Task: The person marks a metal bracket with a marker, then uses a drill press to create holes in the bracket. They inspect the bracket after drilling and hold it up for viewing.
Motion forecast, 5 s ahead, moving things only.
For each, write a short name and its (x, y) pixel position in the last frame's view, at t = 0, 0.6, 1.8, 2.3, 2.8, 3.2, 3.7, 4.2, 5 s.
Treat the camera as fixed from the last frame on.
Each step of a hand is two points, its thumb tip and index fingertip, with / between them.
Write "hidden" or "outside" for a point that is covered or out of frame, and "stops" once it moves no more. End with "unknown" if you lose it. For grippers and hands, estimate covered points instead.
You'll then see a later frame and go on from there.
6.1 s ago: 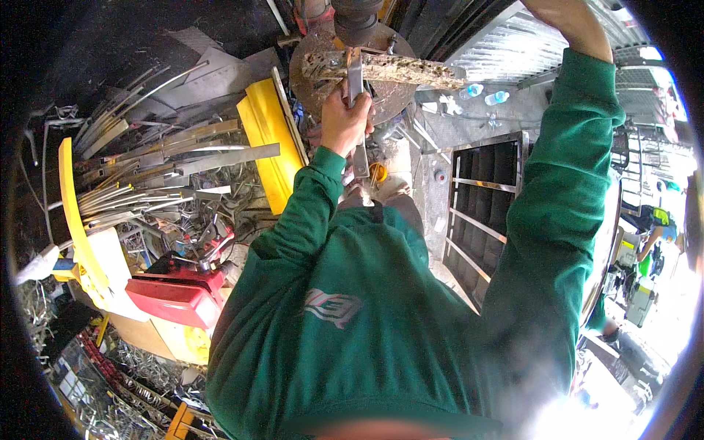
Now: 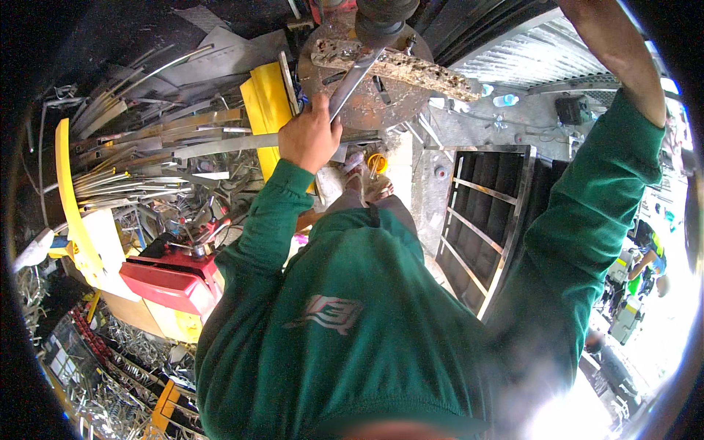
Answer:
flat silver metal bracket: (343, 90) (341, 88) (347, 85) (346, 86) (354, 101) (355, 96) (355, 105) (362, 103) (352, 103)
left hand: (343, 115)/(323, 104) (338, 105)/(317, 99) (342, 106)/(326, 101) (344, 107)/(326, 102) (359, 130)/(336, 116) (356, 122)/(344, 126) (348, 115)/(362, 128) (358, 115)/(373, 127) (338, 102)/(347, 136)

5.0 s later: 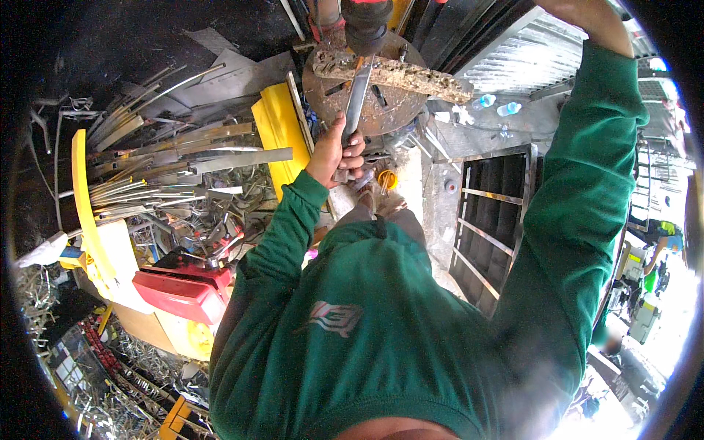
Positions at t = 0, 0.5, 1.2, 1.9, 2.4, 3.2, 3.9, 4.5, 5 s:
wooden block with drill holes: (394, 74) (394, 74) (363, 78) (368, 73) stops
left hand: (341, 112)/(352, 143) (351, 115)/(367, 148) (341, 115)/(359, 146) (353, 115)/(371, 144) (350, 115)/(367, 141) (349, 117)/(371, 143) stops
right hand: outside (542, 44)/(532, 33) (412, 62)/(423, 68) (446, 43)/(450, 47) unknown

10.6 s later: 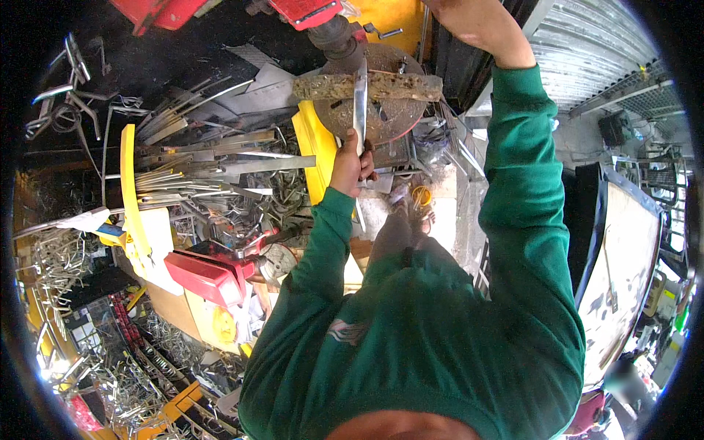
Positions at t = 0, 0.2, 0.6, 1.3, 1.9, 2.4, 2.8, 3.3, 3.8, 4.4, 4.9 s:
right hand: outside outside outside outside outside (439, 88)/(444, 66) (481, 34)/(480, 7) (567, 13)/(538, 38) (547, 17)/(527, 41) (539, 19)/(521, 46) (535, 5)/(518, 35)

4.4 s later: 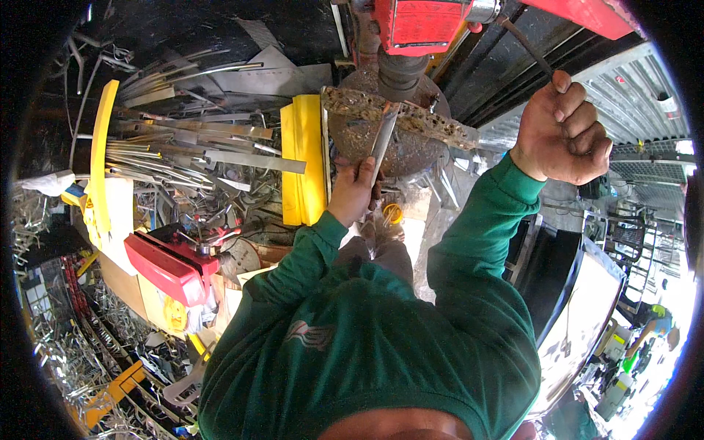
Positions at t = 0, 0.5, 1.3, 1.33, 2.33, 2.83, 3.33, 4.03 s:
flat silver metal bracket: (381, 148) (376, 146) (379, 146) (379, 146) (387, 143) (382, 146) (370, 149) (366, 147)
left hand: (373, 158)/(377, 177) (369, 154)/(373, 176) (371, 161)/(374, 178) (370, 160)/(374, 178) (377, 159)/(384, 181) (376, 159)/(376, 177) (363, 156)/(365, 179) (358, 159)/(360, 185)
right hand: (606, 142)/(574, 149) (612, 135)/(578, 141) (596, 153)/(565, 149) (596, 154)/(565, 149) (612, 148)/(584, 157) (601, 146)/(574, 155) (588, 147)/(560, 149) (592, 157)/(560, 154)

